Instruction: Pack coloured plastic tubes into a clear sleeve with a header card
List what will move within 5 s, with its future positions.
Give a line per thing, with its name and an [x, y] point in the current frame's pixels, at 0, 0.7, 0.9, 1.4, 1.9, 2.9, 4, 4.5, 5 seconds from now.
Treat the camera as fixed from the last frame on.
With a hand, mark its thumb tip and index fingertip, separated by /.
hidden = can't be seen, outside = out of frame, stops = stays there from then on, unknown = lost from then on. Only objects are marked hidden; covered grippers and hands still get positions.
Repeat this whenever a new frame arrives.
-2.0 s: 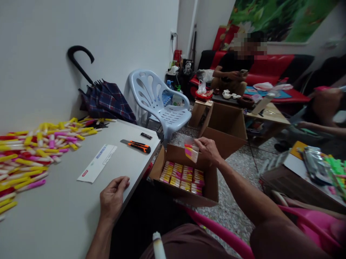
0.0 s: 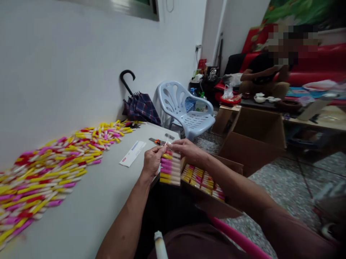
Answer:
clear sleeve of coloured tubes: [171, 167] [154, 178] [147, 180] [139, 177] [138, 170] [134, 170] [125, 174] [118, 178] [111, 183]
left hand: [168, 147]/[167, 148] [151, 183]/[152, 183] [145, 180]/[145, 180] [135, 176]/[138, 176] [137, 181]/[139, 182] [128, 184]/[132, 196] [121, 183]/[125, 179] [116, 185]/[117, 181] [104, 192]/[110, 186]

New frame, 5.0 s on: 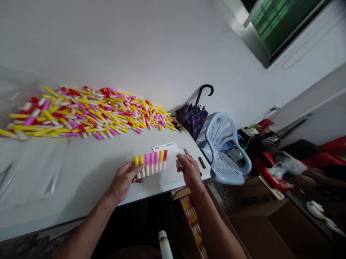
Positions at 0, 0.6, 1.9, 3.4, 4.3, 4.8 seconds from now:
clear sleeve of coloured tubes: [151, 163] [146, 159] [141, 162] [154, 169] [157, 176] [158, 180]
left hand: [146, 166]/[146, 163] [139, 164]/[137, 161] [143, 164]/[140, 160] [150, 165]/[149, 163] [160, 158]/[163, 158] [161, 160]/[160, 164]
right hand: [180, 154]/[178, 157] [174, 154]/[174, 158] [166, 163]/[164, 166] [176, 150]/[177, 155] [167, 153]/[165, 156] [162, 155]/[161, 160]

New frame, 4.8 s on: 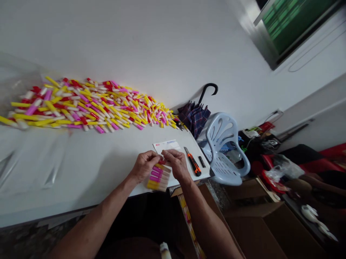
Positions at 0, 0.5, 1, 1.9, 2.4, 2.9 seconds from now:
clear sleeve of coloured tubes: [159, 176] [154, 173] [149, 174] [147, 178] [144, 182] [143, 179]
left hand: [162, 157]/[161, 160] [158, 153]/[157, 155] [155, 154]/[153, 158] [150, 160]/[150, 158] [148, 165]/[148, 163] [147, 167]/[145, 160]
right hand: [164, 151]/[163, 156] [161, 152]/[160, 158] [158, 157]/[156, 160] [158, 162]/[152, 159] [159, 169]/[154, 169] [156, 168]/[152, 167]

